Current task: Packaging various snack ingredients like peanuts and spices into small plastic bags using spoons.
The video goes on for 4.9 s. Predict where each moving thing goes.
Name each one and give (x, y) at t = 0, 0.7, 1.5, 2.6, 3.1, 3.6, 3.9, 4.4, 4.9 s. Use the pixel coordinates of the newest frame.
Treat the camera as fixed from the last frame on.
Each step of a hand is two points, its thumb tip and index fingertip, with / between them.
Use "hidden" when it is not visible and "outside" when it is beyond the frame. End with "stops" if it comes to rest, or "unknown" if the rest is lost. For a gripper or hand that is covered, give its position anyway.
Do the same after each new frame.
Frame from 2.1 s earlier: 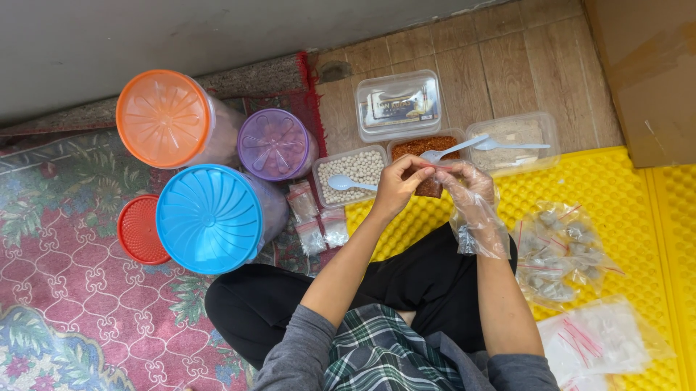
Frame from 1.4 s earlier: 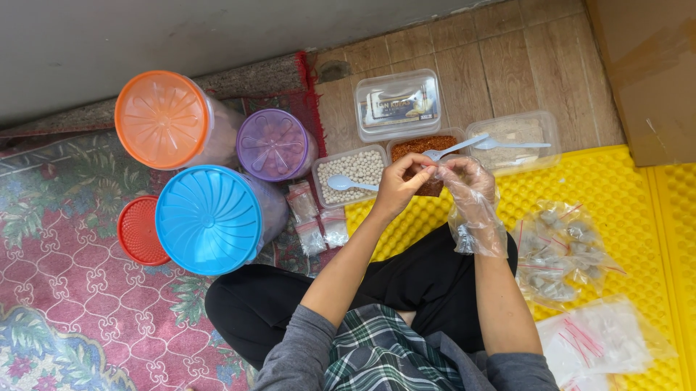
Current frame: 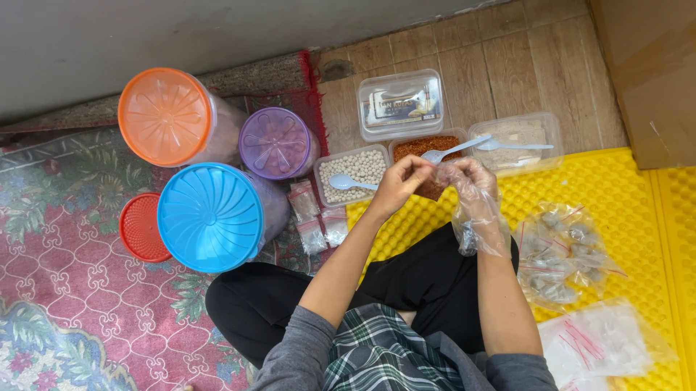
small zip bag of chili flakes: (432, 182) (432, 173) (211, 204) stops
left hand: (431, 167)/(434, 164) (424, 177)/(423, 169) (198, 211)/(172, 197) (348, 211)/(346, 226) (317, 221)/(314, 210) (306, 234)/(304, 230) (337, 219)/(331, 212) (324, 211)/(322, 209) (329, 234)/(330, 227)
right hand: (447, 164)/(448, 167) (424, 189)/(435, 169) (443, 191)/(447, 177) (437, 190)/(439, 181) (427, 199)/(430, 191) (404, 216)/(407, 206) (399, 217)/(402, 209) (401, 220)/(404, 211) (349, 251)/(350, 243)

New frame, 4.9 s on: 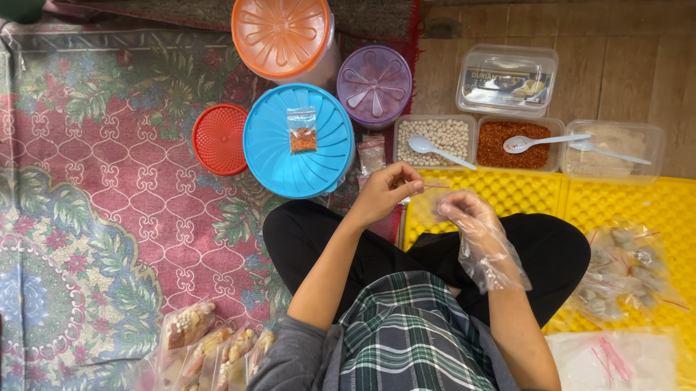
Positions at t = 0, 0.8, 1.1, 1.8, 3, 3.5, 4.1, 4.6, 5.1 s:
small clear zip bag: (435, 203) (469, 214) (481, 206) (426, 192) (400, 184) (400, 184) (397, 184) (400, 184) (463, 196)
small clear zip bag: (431, 203) (449, 218) (445, 214) (402, 195) (384, 186) (374, 186) (375, 190) (372, 185) (371, 190)
left hand: (422, 185)/(423, 179) (435, 205)/(435, 202) (424, 199)/(425, 198) (392, 192)/(392, 193) (367, 184)/(366, 184) (364, 185)/(362, 185) (366, 194)/(364, 181) (379, 195)/(354, 170) (370, 192)/(354, 167)
right hand: (437, 207)/(439, 200) (457, 210)/(467, 202) (481, 196)/(486, 202) (419, 183)/(414, 176) (406, 189)/(410, 174) (403, 183)/(407, 178) (399, 187)/(409, 179) (404, 191)/(412, 192) (460, 181)/(468, 185)

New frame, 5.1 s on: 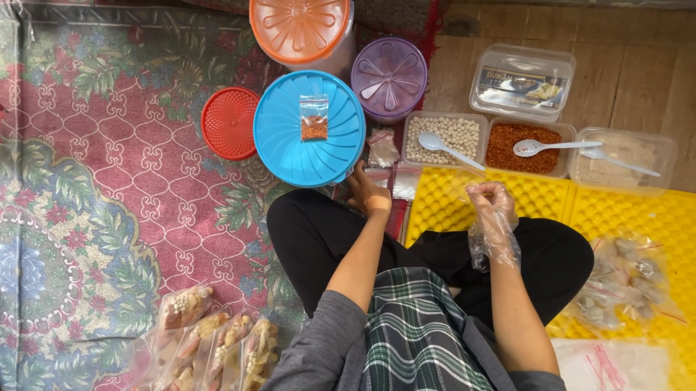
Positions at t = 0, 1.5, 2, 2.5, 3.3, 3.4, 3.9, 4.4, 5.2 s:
small clear zip bag: (470, 198) (464, 223) (465, 224) (474, 222) (478, 218) (482, 217) (485, 230) (471, 227) (476, 227)
left hand: (376, 188)/(362, 162) (464, 221)/(462, 216) (461, 217)/(456, 215) (474, 249)/(486, 204) (458, 217)/(471, 201) (457, 217)/(471, 196) (465, 218)/(482, 194) (463, 227)/(463, 197) (472, 242)/(482, 209)
right hand: (469, 183)/(475, 187) (455, 219)/(465, 218) (470, 218)/(474, 226) (469, 214)/(474, 219) (474, 219)/(484, 213) (480, 215)/(496, 209) (484, 227)/(507, 228) (474, 227)/(492, 221) (478, 222)/(498, 217)

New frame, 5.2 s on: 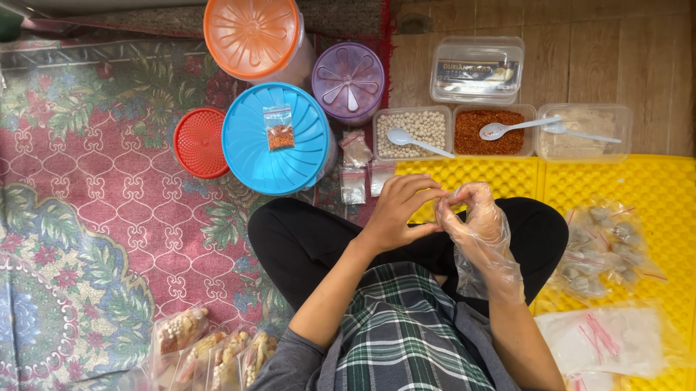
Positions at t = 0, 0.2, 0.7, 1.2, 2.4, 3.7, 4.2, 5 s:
small clear zip bag: (444, 212) (441, 210) (429, 201) (426, 198) (435, 192) (451, 195) (450, 197) (453, 188)
clear plastic lid: (584, 133) (584, 133) (584, 133) (584, 133) (515, 141) (510, 124) (510, 124) hidden
clear plastic lid: hidden hidden hidden hidden (583, 131) (604, 124) (663, 128) (533, 116)
left hand: (443, 227)/(446, 193) (441, 223)/(444, 196) (436, 210)/(431, 181) (433, 207)/(427, 182) (442, 202)/(439, 176) (458, 205)/(457, 182) (458, 206)/(458, 184) (461, 201)/(459, 174)
right hand: (445, 208)/(462, 199) (439, 211)/(458, 194) (446, 209)/(436, 205) (450, 202)/(446, 194) (549, 160)/(556, 157) (636, 151)/(640, 155) (682, 167)/(679, 171) (622, 150)/(629, 148)

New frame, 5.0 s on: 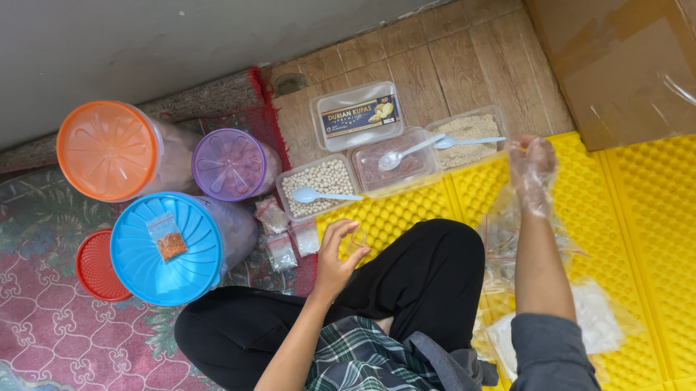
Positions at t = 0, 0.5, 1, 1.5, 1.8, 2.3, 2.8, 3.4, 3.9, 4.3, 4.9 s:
small clear zip bag: (357, 238) (358, 238) (353, 241) (360, 236) (358, 237) (361, 237) (360, 234) (385, 184) (428, 150) (443, 142) (453, 142)
light blue plastic spoon: (468, 141) (466, 143) (464, 139) (462, 135) (465, 132) (456, 120) (508, 120) (500, 134) (511, 141) (523, 134) (512, 134)
left hand: (369, 248)/(357, 223) (368, 247)/(357, 223) (364, 250)/(352, 226) (371, 246)/(360, 221) (369, 246)/(358, 221) (373, 247)/(362, 222) (372, 244)/(360, 218) (399, 196)/(389, 167) (436, 161)/(434, 135) (454, 154)/(450, 126) (463, 155)/(458, 126)
right hand: (510, 145)/(516, 140) (503, 152)/(500, 154) (502, 133)/(499, 126) (495, 147)/(499, 141) (506, 138)/(511, 136) (461, 120)/(463, 118) (527, 108)/(522, 119) (515, 126)/(508, 130) (536, 140)/(525, 139) (555, 130)/(543, 130) (538, 126)/(527, 128)

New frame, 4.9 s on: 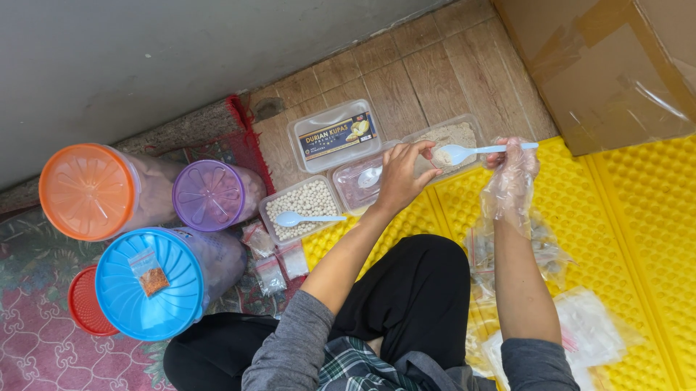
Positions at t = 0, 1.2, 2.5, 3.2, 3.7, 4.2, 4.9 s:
small clear zip bag: (430, 160) (426, 159) (410, 165) (421, 163) (424, 162) (420, 161) (403, 164)
light blue plastic spoon: (485, 150) (446, 164) (496, 154) (482, 150) (472, 150) (447, 164) (487, 146)
left hand: (441, 172)/(432, 143) (438, 168)/(427, 140) (424, 175)/(410, 149) (436, 173)/(423, 146) (438, 173)/(424, 145) (435, 170)/(422, 144) (417, 170)/(403, 148)
right hand: (513, 139)/(502, 142) (443, 161)/(443, 164) (521, 148)/(512, 148) (512, 137)/(499, 140) (497, 137)/(486, 140) (451, 156)/(447, 161) (509, 139)/(497, 141)

